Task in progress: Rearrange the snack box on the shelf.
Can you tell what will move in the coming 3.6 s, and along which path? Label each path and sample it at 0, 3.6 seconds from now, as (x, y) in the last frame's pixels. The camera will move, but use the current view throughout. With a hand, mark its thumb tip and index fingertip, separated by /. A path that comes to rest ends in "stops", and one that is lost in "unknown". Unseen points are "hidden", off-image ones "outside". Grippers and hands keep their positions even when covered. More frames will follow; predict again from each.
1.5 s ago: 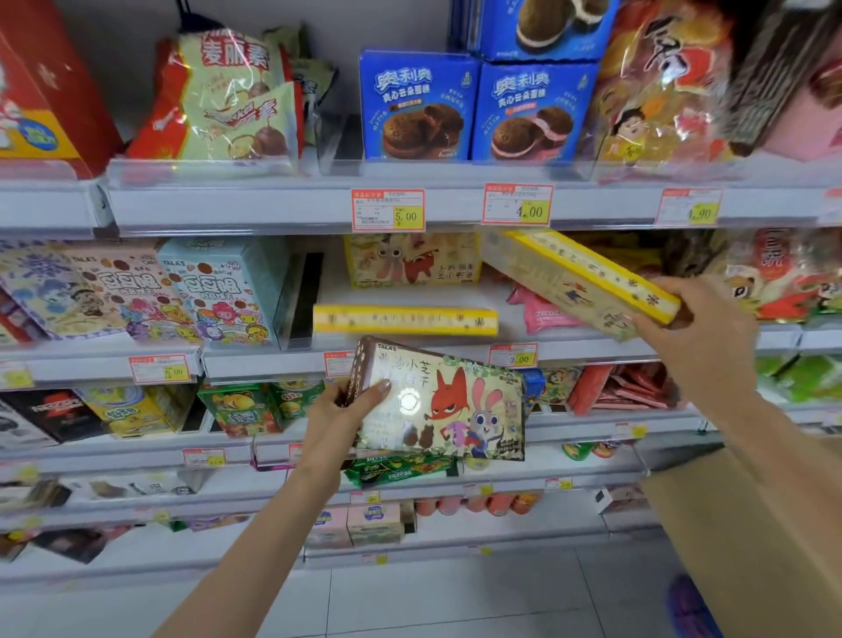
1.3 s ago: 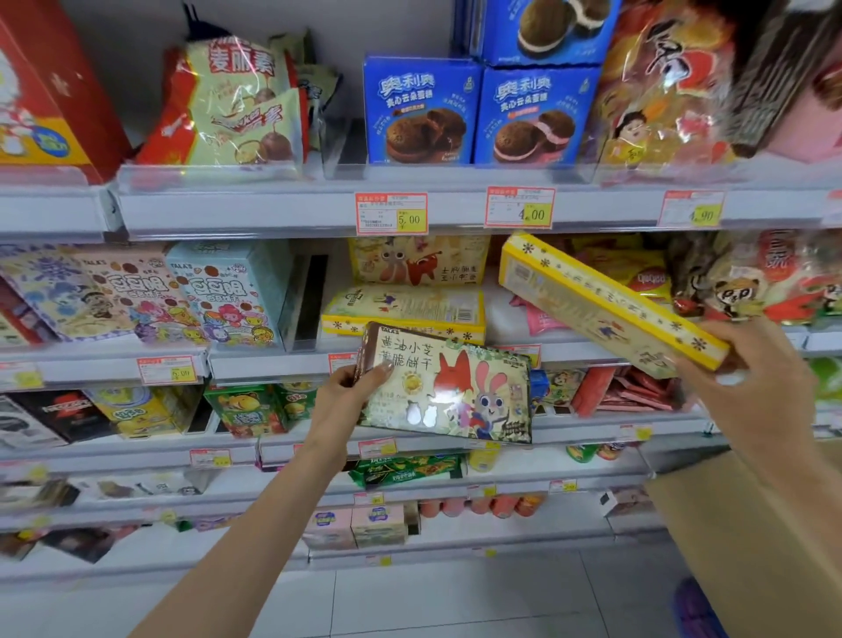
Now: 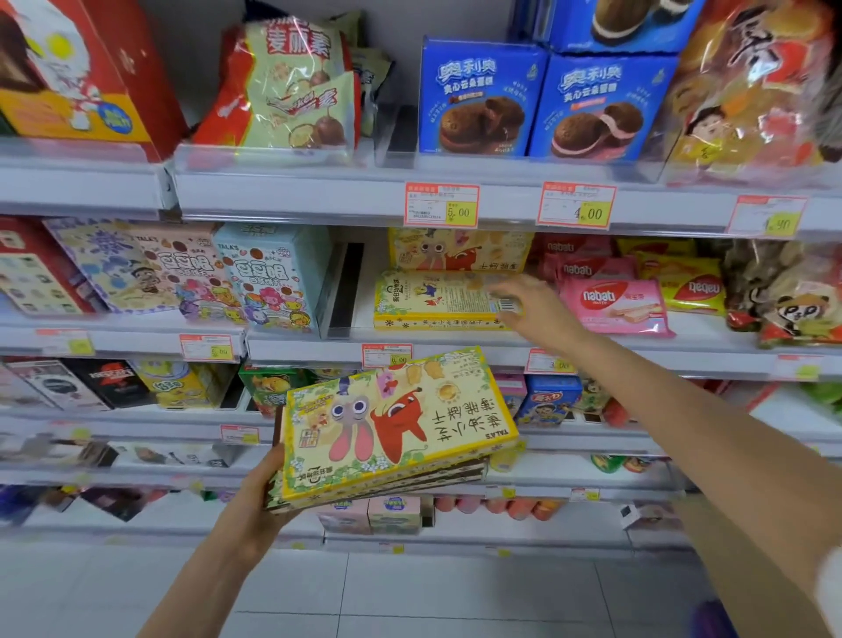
stack of brown-edged biscuit boxes: (382, 481) (328, 452)
yellow cartoon biscuit box: (397, 421) (447, 443)
yellow cartoon biscuit box: (445, 300) (427, 273)
yellow cartoon biscuit box: (459, 250) (528, 260)
left hand: (288, 446)/(312, 443) (332, 418)/(310, 420)
right hand: (497, 315)/(489, 289) (552, 253)/(570, 229)

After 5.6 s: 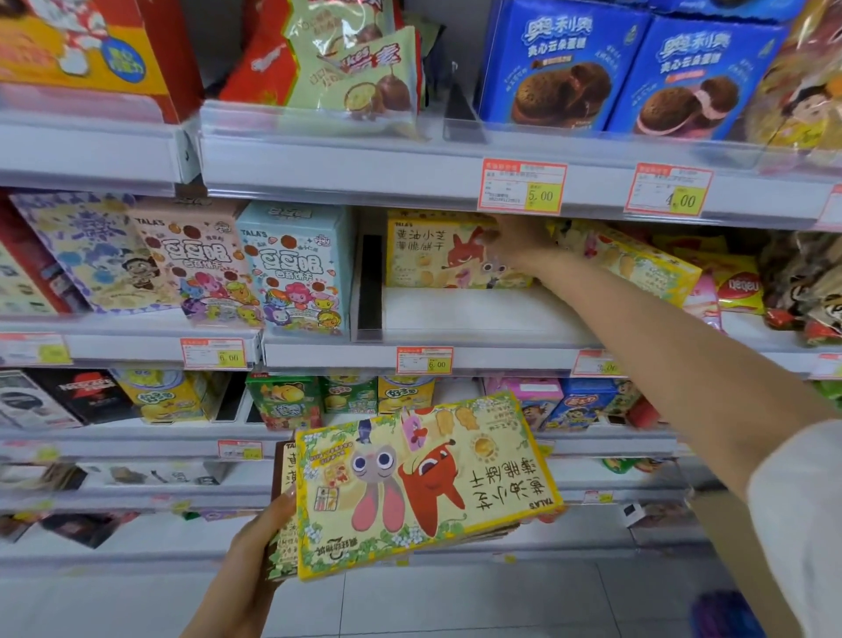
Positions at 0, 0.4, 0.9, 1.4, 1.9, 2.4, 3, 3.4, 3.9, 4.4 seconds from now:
stack of brown-edged biscuit boxes: hidden hidden hidden (327, 487) (293, 487) (327, 475) (330, 466) (327, 466) (320, 470) (341, 477)
yellow cartoon biscuit box: hidden hidden hidden (458, 465) (424, 460) (446, 445) (454, 442) (454, 438) (452, 438) (473, 443)
yellow cartoon biscuit box: (458, 250) (483, 241) stops
yellow cartoon biscuit box: (625, 260) (587, 274) (626, 305) (635, 337) (520, 328) (509, 329) (501, 353) (484, 272) (473, 274) (466, 264)
right hand: (477, 234)/(477, 209) (613, 273)/(614, 246) (650, 292)/(681, 271) (650, 312)/(651, 329) (529, 342)/(524, 353) (580, 338)/(586, 341) (584, 362)/(568, 363) (559, 307)/(559, 281) (525, 299)/(548, 267) (562, 281)/(559, 269)

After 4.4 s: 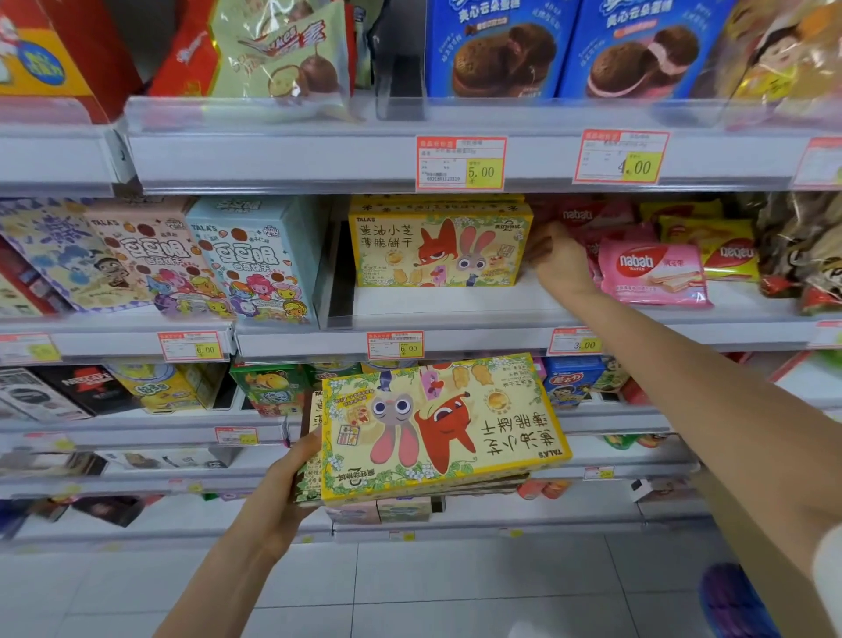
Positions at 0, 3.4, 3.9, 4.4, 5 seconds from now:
stack of brown-edged biscuit boxes: (311, 460) (365, 456) (397, 438) (420, 419) (398, 421)
yellow cartoon biscuit box: (442, 425) (502, 468) (514, 436) (533, 413) (493, 408)
yellow cartoon biscuit box: (439, 245) (449, 229) stops
yellow cartoon biscuit box: hidden (605, 254) (672, 295) (649, 331) (625, 355)
left hand: (323, 434)/(345, 432) (381, 431)/(396, 432) (425, 429)/(429, 423) (432, 398)/(445, 401) (412, 403)/(426, 401)
right hand: (538, 257)/(536, 245) (617, 255)/(633, 268) (681, 346)/(724, 354) (702, 422)/(723, 389) (703, 446)/(707, 393)

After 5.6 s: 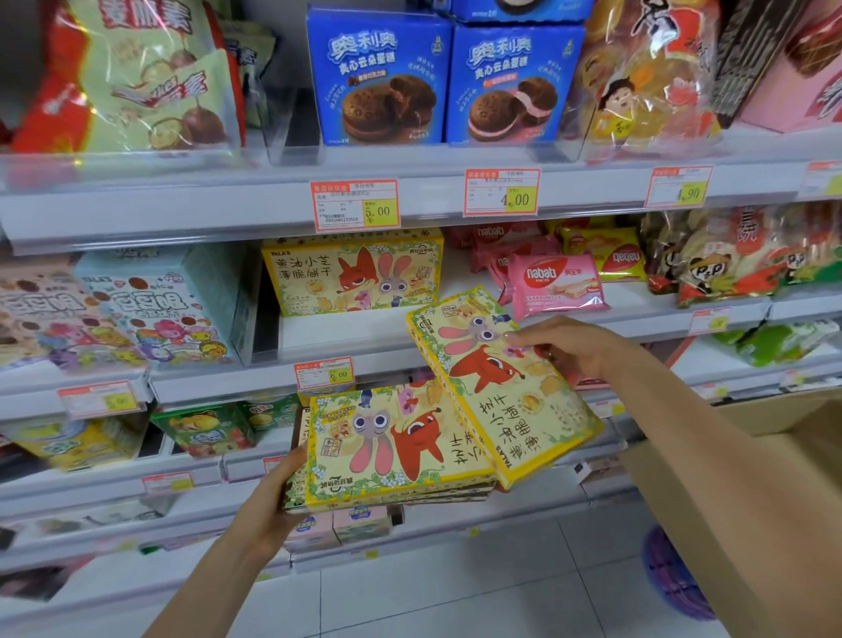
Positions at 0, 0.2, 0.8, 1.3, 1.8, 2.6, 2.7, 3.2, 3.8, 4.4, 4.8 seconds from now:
stack of brown-edged biscuit boxes: (297, 471) (263, 485) (242, 498) (221, 506) (220, 517) (235, 483) (239, 476) (292, 508) (332, 519) (366, 511) (322, 475)
yellow cartoon biscuit box: (395, 441) (371, 457) (336, 466) (316, 482) (342, 450) (360, 433) (366, 430) (425, 519) (447, 493) (396, 401) (412, 525)
yellow cartoon biscuit box: (503, 384) (436, 369) (408, 381) (371, 399) (356, 289) (341, 297) stops
left hand: (309, 450)/(330, 447) (277, 467)/(300, 466) (256, 472)/(276, 469) (236, 484)/(255, 477) (231, 491)/(252, 483) (246, 462)/(269, 453) (251, 454)/(274, 446) (316, 490)/(333, 488) (324, 468)/(336, 467) (289, 467)/(304, 460) (288, 463)/(302, 447)
right hand: (500, 342)/(514, 356) (481, 363)/(476, 371) (492, 342)/(495, 353) (459, 362)/(449, 366) (443, 300)/(444, 275) (422, 391)/(425, 399) (427, 399)/(424, 401) (365, 465)/(350, 424) (390, 428)/(412, 428) (466, 384)/(457, 369) (462, 447)/(454, 429)

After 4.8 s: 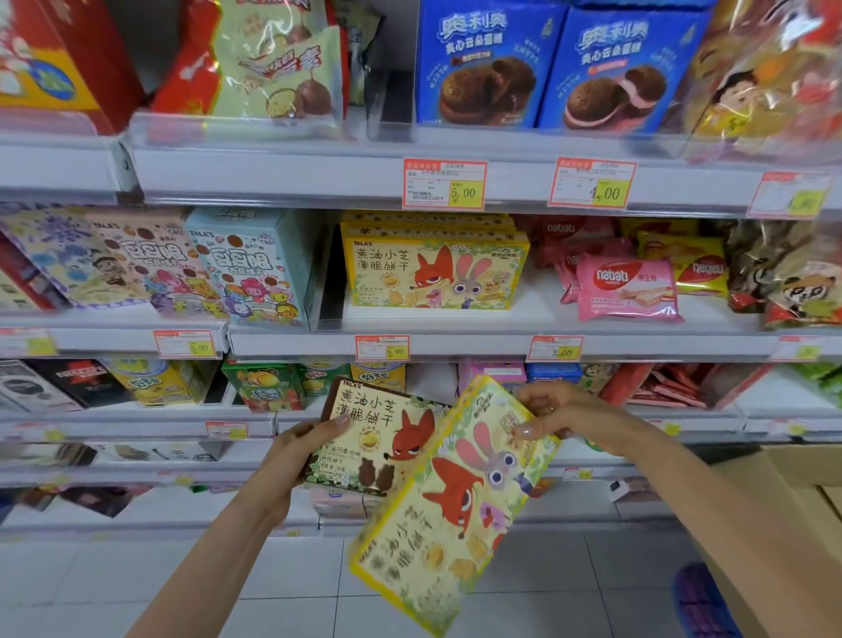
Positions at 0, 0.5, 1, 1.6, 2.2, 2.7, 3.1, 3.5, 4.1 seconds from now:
stack of brown-edged biscuit boxes: (375, 441) (371, 457) (371, 445) (398, 396) (449, 300) (461, 278) stops
yellow cartoon biscuit box: (457, 502) (455, 303) (446, 284) (446, 270) (451, 225) stops
left hand: (350, 423)/(357, 413) (307, 434)/(318, 418) (304, 427)/(310, 401) (320, 378)/(322, 371) (371, 307)/(361, 285) (388, 278)/(370, 249) (389, 294)/(374, 264) (399, 305)/(360, 254) (342, 235)/(362, 242)
right hand: (512, 437)/(506, 419) (535, 319)/(542, 297) (511, 303)/(530, 278) (494, 279)/(526, 252) (530, 304)/(523, 283) (525, 302)/(537, 259) (521, 306)/(530, 271) (511, 318)/(521, 279) (546, 316)/(544, 249)

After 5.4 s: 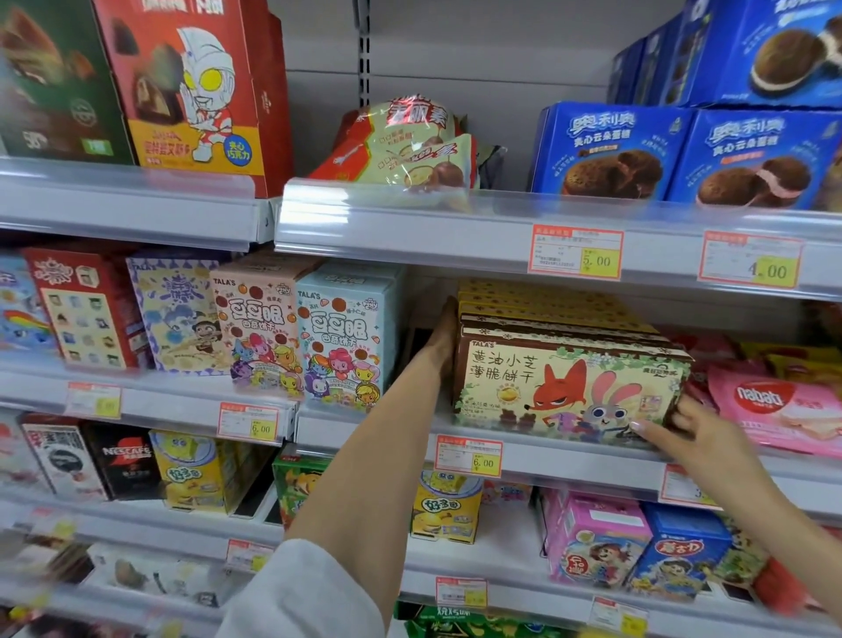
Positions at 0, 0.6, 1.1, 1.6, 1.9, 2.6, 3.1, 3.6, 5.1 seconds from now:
left hand: (458, 302)/(487, 328) (445, 317)/(465, 337) (479, 400)/(450, 385) (464, 453)/(450, 410) (464, 618)/(473, 564) outside (154, 528)/(151, 498) (264, 362)/(220, 330) (253, 339)/(231, 328)
right hand: (631, 422)/(637, 393) (624, 429)/(634, 403) (634, 428)/(662, 429) (690, 447)/(696, 403) (591, 591)/(564, 554) outside (292, 475)/(280, 451) (335, 358)/(405, 313) (370, 362)/(402, 319)

